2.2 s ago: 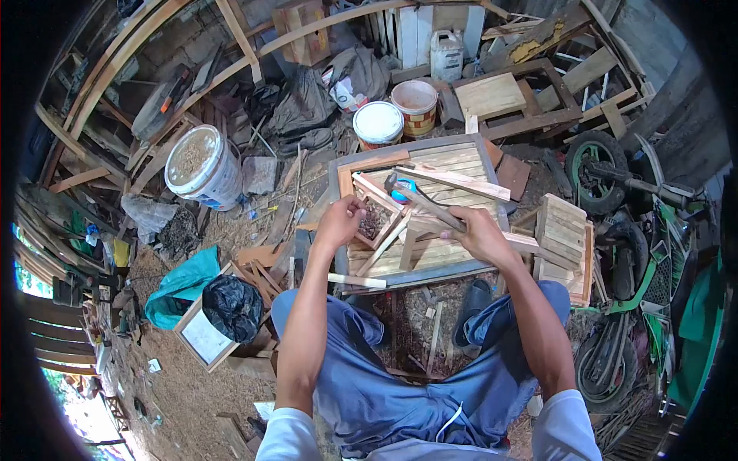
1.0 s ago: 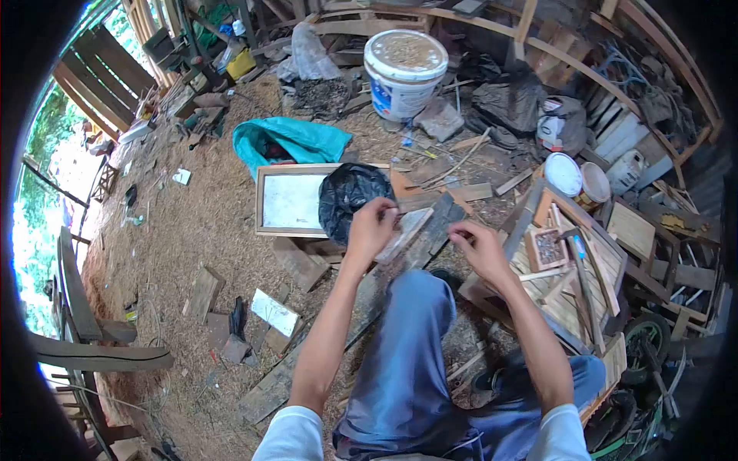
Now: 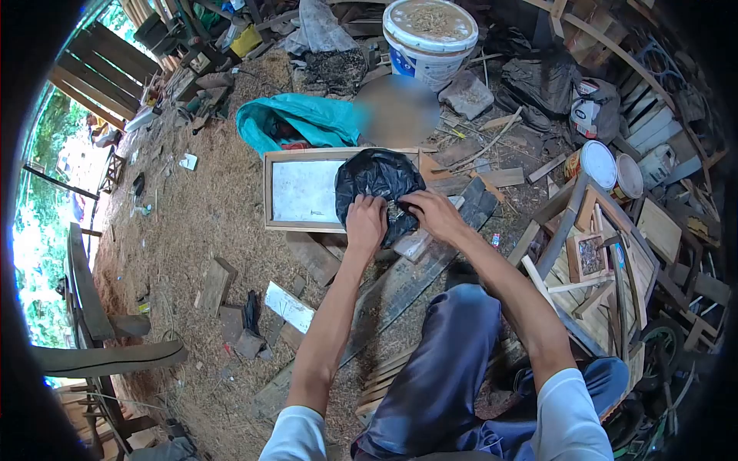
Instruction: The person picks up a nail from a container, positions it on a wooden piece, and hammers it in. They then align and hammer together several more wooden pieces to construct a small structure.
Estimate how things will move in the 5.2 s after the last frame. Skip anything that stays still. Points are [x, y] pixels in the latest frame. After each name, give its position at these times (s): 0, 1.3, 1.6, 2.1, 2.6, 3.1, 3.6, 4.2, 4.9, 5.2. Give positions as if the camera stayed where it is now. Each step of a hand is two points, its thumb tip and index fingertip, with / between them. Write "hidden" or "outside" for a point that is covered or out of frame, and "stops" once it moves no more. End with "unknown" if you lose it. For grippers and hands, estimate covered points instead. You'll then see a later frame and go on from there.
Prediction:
claw hammer with wooden handle: [622, 294] [622, 294] [619, 295] [622, 307] [655, 331] [658, 375] [642, 382] stops
pale wooden strip with short end piece: [613, 330] [613, 330] [613, 330] [613, 330] [631, 336] [613, 350] [614, 333] [623, 340] stops
left hand: [384, 209]/[383, 205] [636, 274]/[631, 269] [612, 283]/[606, 284] [605, 306]/[603, 303] [656, 339]/[657, 331] [656, 345]/[653, 339] [645, 353]/[647, 347] [645, 355]/[646, 352] stops
right hand: [413, 209]/[404, 198] [634, 295]/[634, 287] [614, 302]/[623, 292] [618, 315]/[626, 310] [640, 342]/[648, 336] [650, 374]/[652, 370] [637, 380]/[636, 378] [630, 387]/[639, 382] stops

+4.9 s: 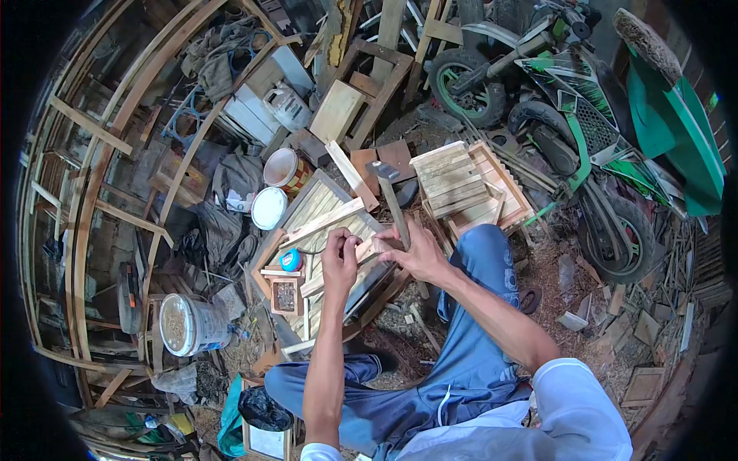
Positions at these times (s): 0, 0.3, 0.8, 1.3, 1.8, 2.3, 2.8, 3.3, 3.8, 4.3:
claw hammer with wooden handle: [400, 219] [397, 219] [411, 215] [408, 219] [414, 210] [414, 213] stops
pale wooden strip with short end piece: [344, 266] [340, 267] [332, 260] [333, 260] [331, 249] [333, 250] [332, 250] [333, 251] [334, 251] [331, 246]
left hand: [351, 237]/[350, 235] [353, 235]/[352, 235] [366, 229]/[363, 222] [368, 228]/[365, 221] [374, 222]/[373, 218] [380, 220]/[380, 217] [377, 219]/[378, 214] [380, 220]/[379, 214] [385, 228]/[382, 222] [387, 229]/[384, 225]
right hand: [382, 256]/[390, 227] [384, 254]/[390, 226] [391, 247]/[401, 221] [393, 246]/[401, 224] [396, 239]/[407, 214] [398, 239]/[407, 215] [396, 239]/[405, 213] [399, 239]/[405, 213] [401, 239]/[405, 221] [398, 236]/[407, 223]

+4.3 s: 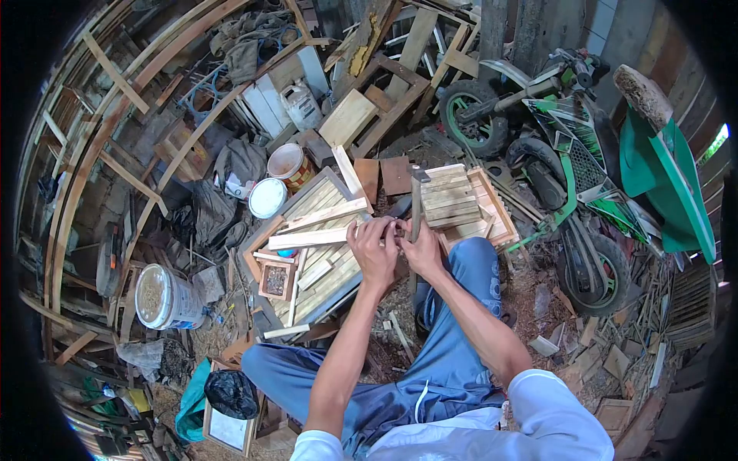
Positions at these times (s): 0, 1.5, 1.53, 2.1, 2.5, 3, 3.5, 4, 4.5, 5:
claw hammer with wooden handle: [415, 219] [384, 263] [385, 262] [390, 258] [393, 241] [376, 234] [410, 218] [404, 230] [422, 257] [419, 256]
pale wooden strip with short end piece: [332, 236] [295, 254] [295, 253] [297, 252] [297, 249] [308, 220] [373, 177] [365, 187] stops
small metal nail: hidden [354, 245] [354, 245] [356, 244] hidden hidden hidden hidden [390, 235] [389, 235]
left hand: [391, 225]/[390, 221] [352, 246]/[353, 247] [352, 246]/[353, 247] [356, 245]/[356, 245] [357, 244]/[359, 243] [357, 243]/[352, 241] [389, 223]/[388, 216] [383, 237]/[384, 232] stops
right hand: [398, 235]/[408, 225] [386, 274]/[389, 260] [387, 274]/[390, 261] [394, 268]/[398, 258] [392, 260]/[401, 249] [366, 254]/[372, 236] [399, 233]/[403, 218] [395, 247]/[402, 232] [419, 268]/[430, 266] [419, 270]/[431, 268]

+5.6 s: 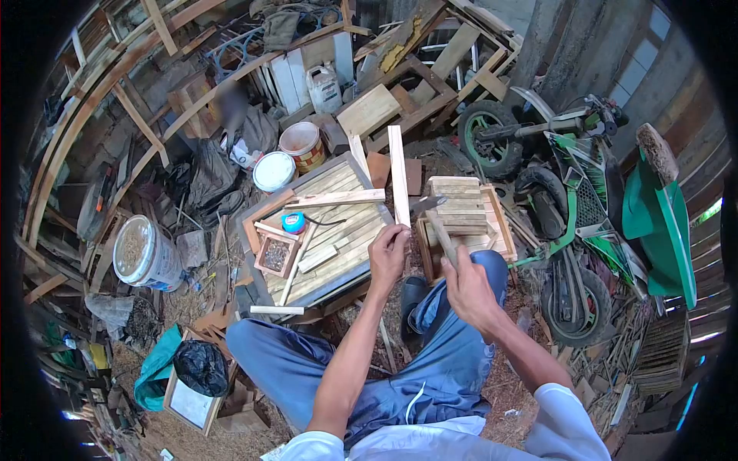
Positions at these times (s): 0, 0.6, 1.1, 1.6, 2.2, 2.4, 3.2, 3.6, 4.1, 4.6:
claw hammer with wooden handle: [447, 245] [444, 255] [445, 258] [447, 258] [453, 251] [462, 237] [437, 224] [427, 217] [452, 244] [449, 254]
pale wooden strip with short end piece: [399, 179] [406, 178] [409, 178] [413, 179] [414, 180] [409, 180] [353, 232] [344, 242] [347, 247] [345, 255]
left hand: [407, 232]/[406, 230] [408, 234]/[408, 229] [410, 235]/[410, 231] [412, 234]/[413, 232] [412, 234]/[413, 230] [410, 235]/[412, 229] [402, 255]/[402, 237] [393, 239]/[387, 218] [389, 231]/[381, 215] [392, 243]/[387, 229]
right hand: [444, 264]/[453, 264] [446, 268]/[455, 265] [448, 267]/[455, 263] [448, 269]/[458, 268] [453, 267]/[461, 267] [449, 248]/[457, 243] [412, 239]/[425, 222] [404, 232]/[416, 215] [443, 254]/[446, 254] [445, 264]/[448, 261]

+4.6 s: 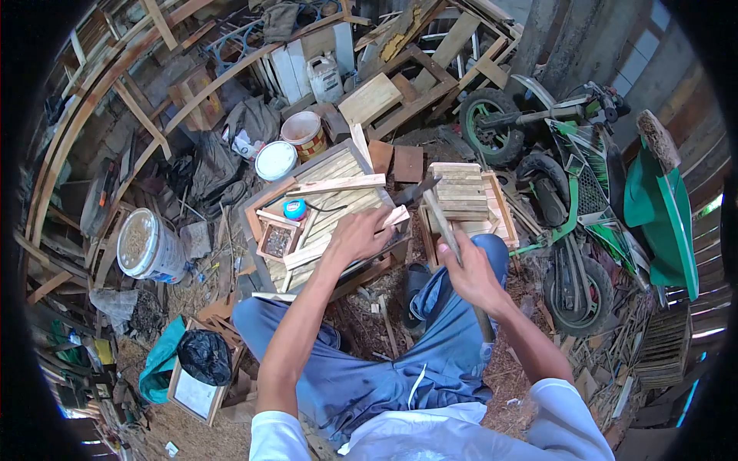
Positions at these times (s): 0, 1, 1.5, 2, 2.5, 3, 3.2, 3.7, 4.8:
claw hammer with wooden handle: [449, 236] [446, 237] [441, 234] [434, 240] [441, 230] [440, 230] [438, 238] [436, 246] [444, 231]
left hand: [392, 227]/[387, 213] [400, 217]/[386, 209] [401, 226]/[383, 215] [402, 226]/[385, 212] [405, 232]/[387, 221] stops
right hand: [444, 246]/[448, 244] [442, 245]/[452, 249] [435, 240]/[444, 240] [433, 245]/[444, 245] [437, 245]/[450, 246] [438, 245]/[448, 245] [439, 247]/[450, 246] [435, 257]/[447, 253] [439, 246]/[449, 246]

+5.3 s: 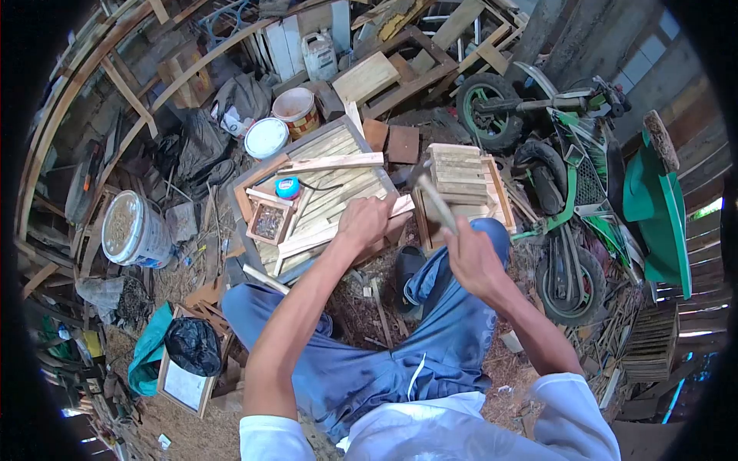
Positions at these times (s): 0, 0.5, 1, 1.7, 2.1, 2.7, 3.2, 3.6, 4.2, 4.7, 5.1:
claw hammer with wooden handle: [446, 218] [443, 224] [446, 218] [443, 242] [461, 225] [459, 216] [448, 219] [450, 211] [440, 228] [452, 214] [454, 210]
pale wooden strip with short end piece: [346, 228] [347, 230] [346, 228] [337, 220] [340, 223] [338, 207] [340, 213] [341, 216] [342, 220] stops
left hand: [409, 215]/[384, 208] [410, 218]/[385, 210] [409, 216]/[385, 208] [403, 205]/[377, 205] [401, 202]/[389, 204] [401, 198]/[382, 187] [403, 201]/[378, 194] [402, 201]/[378, 192] [402, 206]/[379, 198] [405, 209]/[383, 199] [407, 210]/[385, 201]
right hand: [446, 231]/[457, 231] [442, 234]/[453, 236] [444, 231]/[454, 227] [443, 250]/[454, 241] [460, 238]/[461, 235] [454, 238]/[458, 228] [456, 255]/[461, 244] [457, 249]/[462, 243] [454, 265]/[466, 266] [459, 259]/[472, 259] [464, 261]/[475, 264]

